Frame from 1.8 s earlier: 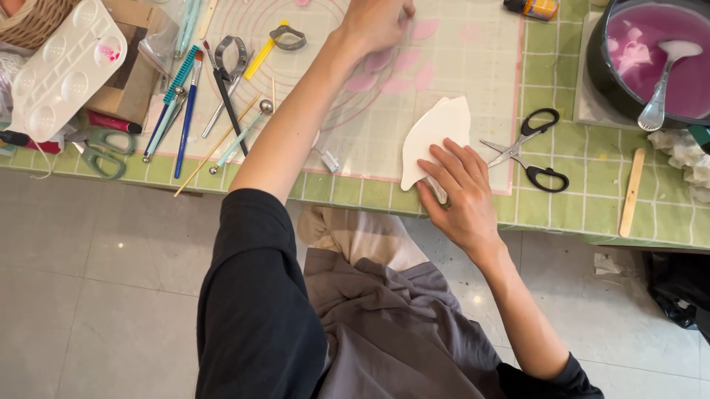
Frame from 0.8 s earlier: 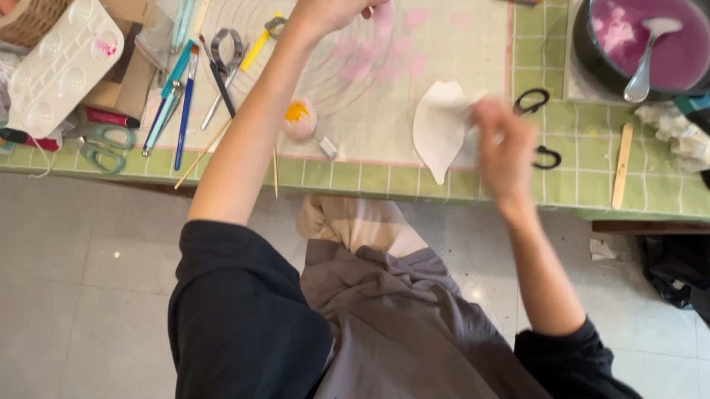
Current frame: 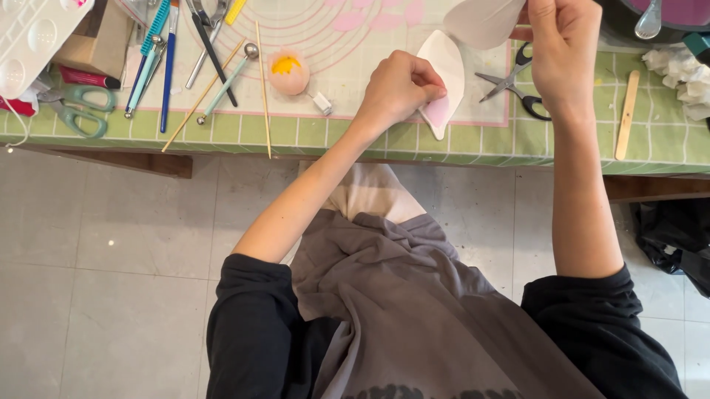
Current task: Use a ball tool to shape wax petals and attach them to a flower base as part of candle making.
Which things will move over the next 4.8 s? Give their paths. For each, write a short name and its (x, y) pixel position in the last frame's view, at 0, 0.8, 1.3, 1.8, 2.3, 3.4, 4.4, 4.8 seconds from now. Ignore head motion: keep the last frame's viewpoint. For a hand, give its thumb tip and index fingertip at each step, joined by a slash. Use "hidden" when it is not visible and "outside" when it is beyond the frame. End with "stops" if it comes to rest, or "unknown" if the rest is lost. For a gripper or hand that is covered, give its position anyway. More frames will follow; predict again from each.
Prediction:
white leaf-shaped silicone mold half: (484, 20) (470, 40) (467, 41) (447, 44) (441, 61) (438, 60) (437, 68) (437, 65)
left hand: (439, 92)/(438, 90) (434, 88)/(437, 78) (425, 108)/(433, 90) (411, 60)/(416, 39) (416, 73)/(417, 49) (416, 76)/(410, 57) (416, 78)/(412, 60) (423, 91)/(419, 91)
right hand: outside/(513, 8) (507, 20)/(492, 17) (502, 27)/(488, 20) (477, 54)/(465, 46) (451, 101)/(441, 91) (445, 102)/(437, 90) (447, 124)/(441, 110) (443, 135)/(439, 111)

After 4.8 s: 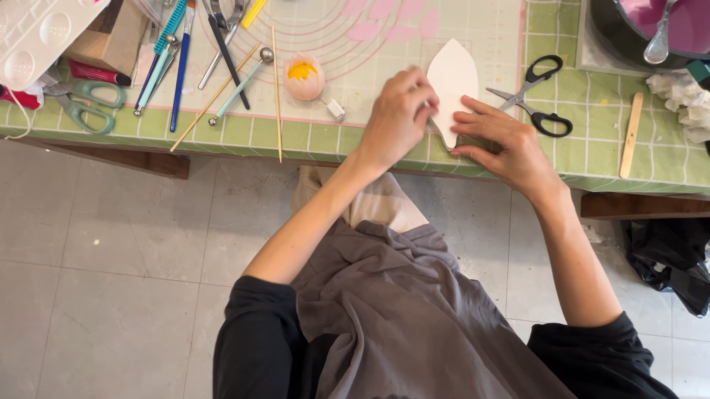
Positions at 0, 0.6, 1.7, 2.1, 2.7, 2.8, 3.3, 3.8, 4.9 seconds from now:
white leaf-shaped silicone mold half: (453, 86) (451, 83) (451, 76) stops
white leaf-shaped silicone mold half: (446, 131) hidden (452, 72) (454, 77) (445, 91) (445, 94) (433, 101) (425, 103) (431, 91)
left hand: (437, 110)/(433, 110) (449, 146)/(444, 141) (438, 119)/(449, 112) (449, 123)/(446, 106) (455, 115)/(446, 111) (466, 128)/(448, 111) (454, 129)/(446, 104) (444, 112)/(442, 100) (435, 106)/(436, 96)
right hand: (455, 154)/(453, 130) (467, 135)/(462, 121) (465, 122)/(464, 106) (466, 117)/(462, 103) (464, 120)/(464, 104) (464, 120)/(463, 105) (465, 116)/(465, 101) (469, 116)/(467, 99) (475, 110)/(463, 94)

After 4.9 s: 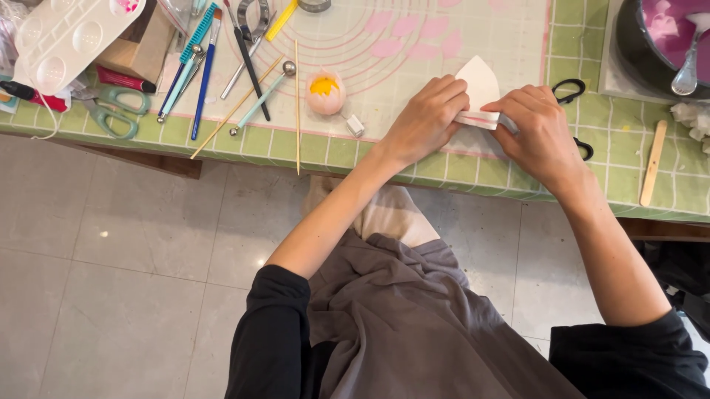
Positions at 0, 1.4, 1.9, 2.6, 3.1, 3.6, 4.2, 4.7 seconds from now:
white leaf-shaped silicone mold half: (478, 89) (476, 90) (483, 94) (483, 106) (485, 89) (423, 122) (410, 125) (410, 125)
white leaf-shaped silicone mold half: (477, 122) (480, 121) (483, 125) (472, 145) (471, 120) (476, 104) (481, 100) (479, 98)
left hand: (457, 121)/(459, 112) (461, 114)/(466, 106) (478, 133)/(471, 111) (468, 160)/(454, 125) (465, 91)/(461, 92) (413, 154)/(411, 143) (471, 136)/(473, 120) (470, 128)/(469, 120)
right hand: (498, 127)/(487, 112) (490, 121)/(483, 105) (491, 121)/(492, 106) (478, 146)/(467, 141) (473, 156)/(465, 140) (475, 148)/(469, 138) (475, 140)/(472, 132) (473, 142)/(471, 133)

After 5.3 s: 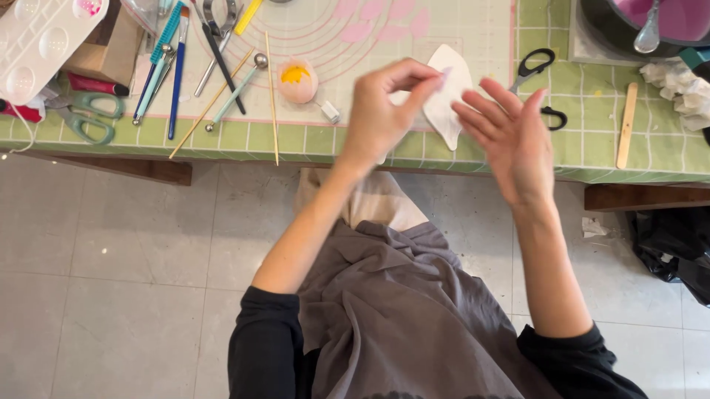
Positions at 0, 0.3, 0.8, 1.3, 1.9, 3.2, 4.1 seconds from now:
pink wax petal: (440, 80) (460, 129) (445, 121) (442, 123) (444, 124) (446, 122) (450, 123)
mint-handled metal ball tool: (236, 93) (236, 93) (235, 99) (284, 95) (414, 136) (405, 132) (413, 133)
left hand: (440, 87)/(443, 82) (463, 156)/(468, 141) (240, 105)/(225, 96) (283, 108)/(280, 106) (409, 145)/(401, 144) (399, 139)/(392, 138) (408, 139)/(395, 142)
right hand: (509, 102)/(477, 100) (512, 91)/(437, 70) (493, 73)/(412, 55) (487, 78)/(413, 59) (501, 83)/(421, 61) (504, 78)/(436, 57) (498, 79)/(441, 61)

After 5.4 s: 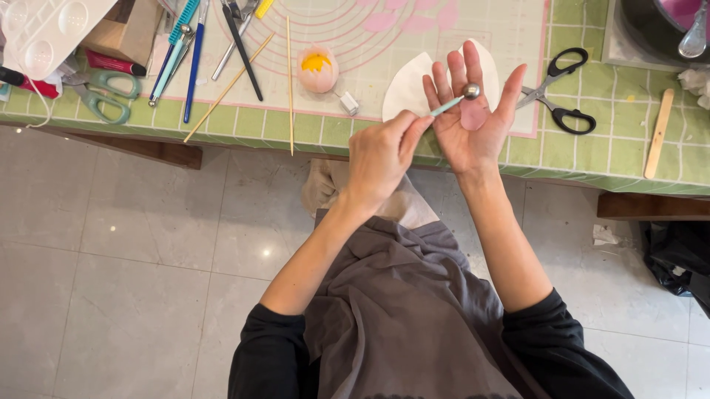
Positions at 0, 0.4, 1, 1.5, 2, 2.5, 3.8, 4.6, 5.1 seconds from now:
pink wax petal: (473, 113) (471, 115) (476, 111) (478, 109) (471, 108) (474, 108) (418, 128) stops
mint-handled metal ball tool: (439, 110) (429, 128) (436, 120) (445, 131) (415, 112) (257, 72) (246, 87) stops
left hand: (430, 123)/(419, 128) (422, 136)/(413, 135) (420, 128)/(415, 139) (437, 138)/(432, 134) (409, 120)/(401, 117) (260, 83)/(253, 83) (408, 128)/(408, 112) (408, 130)/(406, 124) (404, 122)/(408, 108)
right hand: (529, 71)/(471, 46) (537, 73)/(469, 42) (534, 70)/(469, 46) (533, 70)/(457, 41) (515, 70)/(443, 49) (529, 67)/(443, 34) (431, 123)/(420, 110) (423, 130)/(423, 119) (427, 126)/(426, 116)

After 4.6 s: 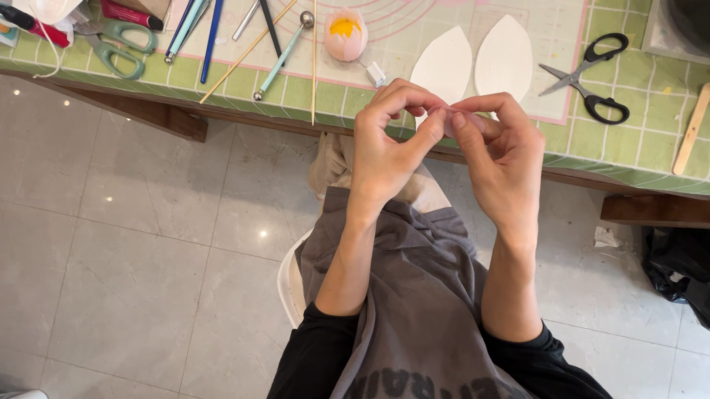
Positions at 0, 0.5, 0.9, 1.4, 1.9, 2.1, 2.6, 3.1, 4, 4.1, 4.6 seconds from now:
pink wax petal: (449, 120) (453, 116) (465, 120) (456, 120) (459, 121) (460, 122) (460, 122) (460, 123) (448, 124) stops
left hand: (444, 117)/(442, 111) (442, 107)/(447, 94) (448, 115)/(440, 110) (425, 97)/(424, 98) (447, 119)/(447, 108) (444, 120)/(443, 114) (445, 119)/(443, 115) (445, 119)/(443, 115) (440, 123)/(444, 109) stops
right hand: (458, 118)/(458, 108) (463, 115)/(462, 104) (456, 118)/(457, 106) (460, 120)/(455, 108) (459, 119)/(457, 108) (457, 120)/(458, 112) (457, 119)/(459, 111) (456, 120)/(458, 111) (459, 116)/(446, 115) stops

